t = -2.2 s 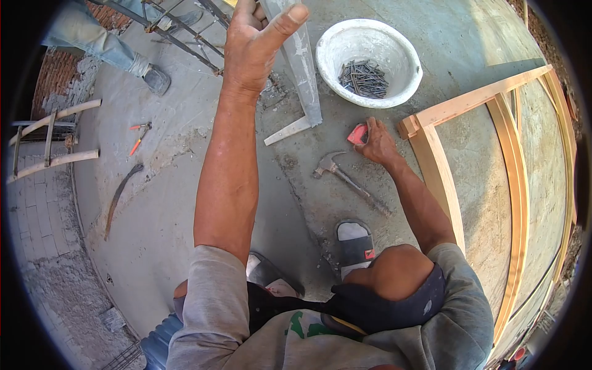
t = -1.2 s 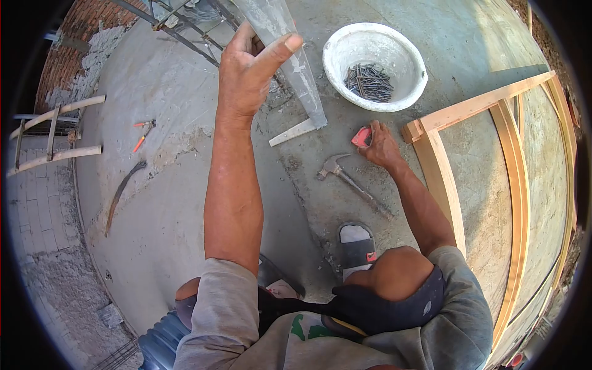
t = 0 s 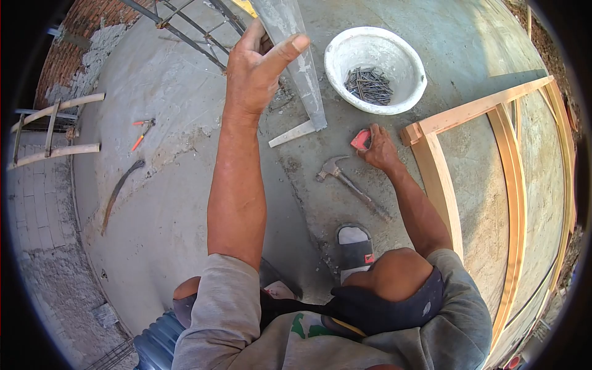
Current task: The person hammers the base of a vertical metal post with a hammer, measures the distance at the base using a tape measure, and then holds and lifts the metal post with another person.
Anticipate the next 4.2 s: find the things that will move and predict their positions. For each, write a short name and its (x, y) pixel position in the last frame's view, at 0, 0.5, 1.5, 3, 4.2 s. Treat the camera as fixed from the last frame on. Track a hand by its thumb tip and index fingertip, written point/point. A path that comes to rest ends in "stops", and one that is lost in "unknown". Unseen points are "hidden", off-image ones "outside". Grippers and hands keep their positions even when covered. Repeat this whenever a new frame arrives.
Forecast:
red tape measure: (362, 140) (362, 140) (357, 150) (338, 155) (364, 126)
long grey metal post: (299, 61) (272, 8) outside (302, 69) (302, 69)
left hand: (306, 42)/(291, 21) (304, 36)/(291, 24) (304, 41)/(291, 22) (327, 152)/(325, 152) (282, 145)/(283, 146)
right hand: (360, 152)/(370, 128) (358, 153)/(370, 130) (350, 148)/(361, 148) (336, 173)/(333, 148) (357, 133)/(362, 118)

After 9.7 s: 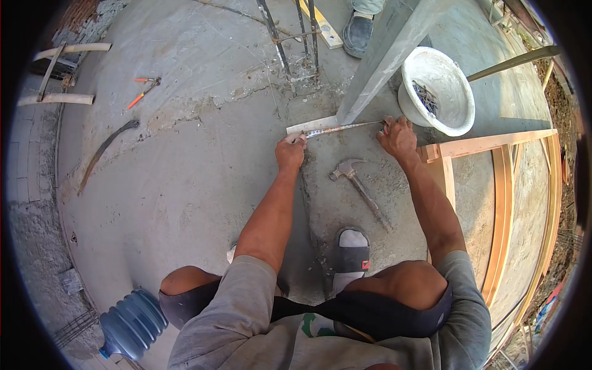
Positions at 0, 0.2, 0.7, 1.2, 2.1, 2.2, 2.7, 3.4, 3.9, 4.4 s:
left hand: (303, 137)/(302, 136) (303, 137)/(303, 137) (304, 138)/(302, 138) (303, 136)/(301, 135) (303, 135)/(303, 136) (304, 135)/(304, 135) (304, 135)/(304, 135) (304, 135)/(304, 135) (304, 135)/(304, 135) (290, 122)/(285, 123)
right hand: (380, 135)/(386, 119) (380, 135)/(386, 119) (382, 139)/(387, 124) (383, 146)/(388, 130) (381, 137)/(386, 123) (382, 137)/(386, 122) (381, 137)/(386, 123) (381, 137)/(386, 124) (380, 136)/(386, 123) (381, 144)/(386, 131)

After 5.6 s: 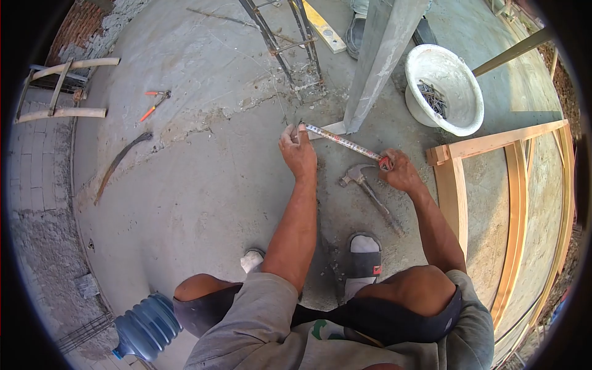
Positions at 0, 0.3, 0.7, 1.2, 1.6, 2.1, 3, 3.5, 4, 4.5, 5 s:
red tape measure: (385, 163) (376, 164) (368, 166) (374, 166) (370, 169) (370, 171) (370, 170) (370, 171) (370, 170) (375, 167) (381, 174)
left hand: (300, 125)/(294, 124) (309, 126)/(317, 128) (324, 132)/(334, 134) (321, 135)/(333, 140) (309, 135)/(328, 141) (309, 139)/(330, 145) (310, 141)/(328, 148) (310, 141)/(328, 147) (314, 140)/(330, 145) (309, 140)/(321, 146) (318, 143)/(325, 146)
right hand: (381, 174)/(384, 157) (373, 176)/(375, 161) (365, 179)/(365, 158) (371, 179)/(371, 158) (368, 182)/(368, 165) (366, 184)/(367, 168) (367, 184)/(365, 165) (366, 186)/(365, 165) (364, 184)/(367, 157) (369, 180)/(379, 151) (366, 199)/(372, 185)

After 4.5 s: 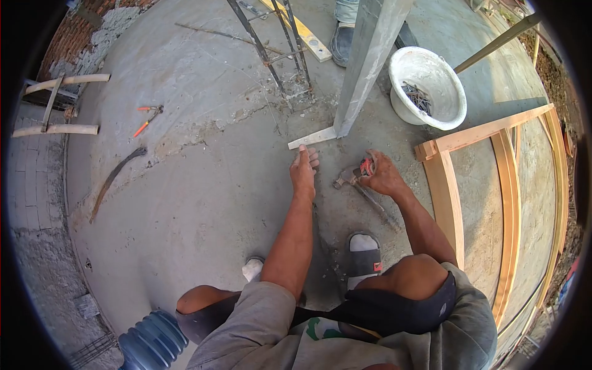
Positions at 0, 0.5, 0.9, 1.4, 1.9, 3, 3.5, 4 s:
red tape measure: (367, 166) (373, 172) (379, 178) (388, 188) (463, 261) hidden hidden hidden
claw hammer: (369, 197) (363, 191) (361, 191) (372, 207) (457, 225) hidden hidden hidden
left hand: (302, 146)/(314, 151) (311, 148)/(317, 151) (309, 150)/(314, 152) (357, 193)/(351, 190) (460, 275)/(442, 248) unknown
right hand: (362, 180)/(369, 151) (360, 199)/(366, 185) (360, 198)/(363, 186) (376, 192)/(376, 184) (468, 216)/(449, 222) unknown

